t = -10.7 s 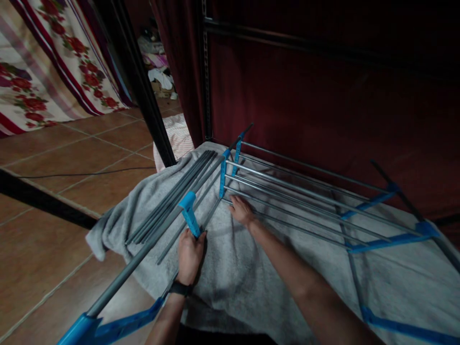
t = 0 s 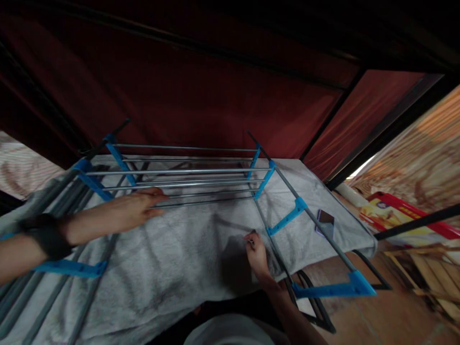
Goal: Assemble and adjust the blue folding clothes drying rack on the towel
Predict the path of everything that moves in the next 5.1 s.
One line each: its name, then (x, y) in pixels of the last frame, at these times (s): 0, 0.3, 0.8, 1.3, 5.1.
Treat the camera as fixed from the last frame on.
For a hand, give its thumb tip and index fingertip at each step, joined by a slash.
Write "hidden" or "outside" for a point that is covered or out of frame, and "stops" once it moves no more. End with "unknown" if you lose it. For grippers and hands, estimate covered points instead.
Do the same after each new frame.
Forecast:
left hand: (160, 208)/(166, 200) (217, 232)/(222, 224) unknown
right hand: (248, 244)/(246, 242) (273, 249)/(277, 240) (268, 235)/(267, 230) (268, 233)/(267, 230) (255, 201)/(255, 198)

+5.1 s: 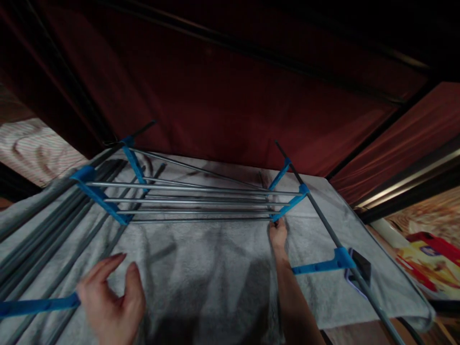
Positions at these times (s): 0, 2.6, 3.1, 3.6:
gray metal rod: (205, 172) (207, 157) stops
right hand: (273, 224)/(272, 219) (284, 165)/(284, 163) stops

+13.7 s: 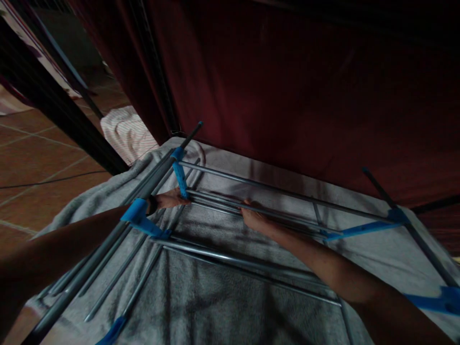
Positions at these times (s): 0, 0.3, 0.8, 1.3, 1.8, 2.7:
gray metal rod: (252, 218) (252, 218) (253, 220) (254, 220) (255, 222) (251, 241)
right hand: (241, 211)/(238, 212) (239, 213)/(235, 212) (238, 215)/(233, 213) (242, 215)/(236, 213) (242, 215)/(237, 214) (239, 240)/(232, 236)

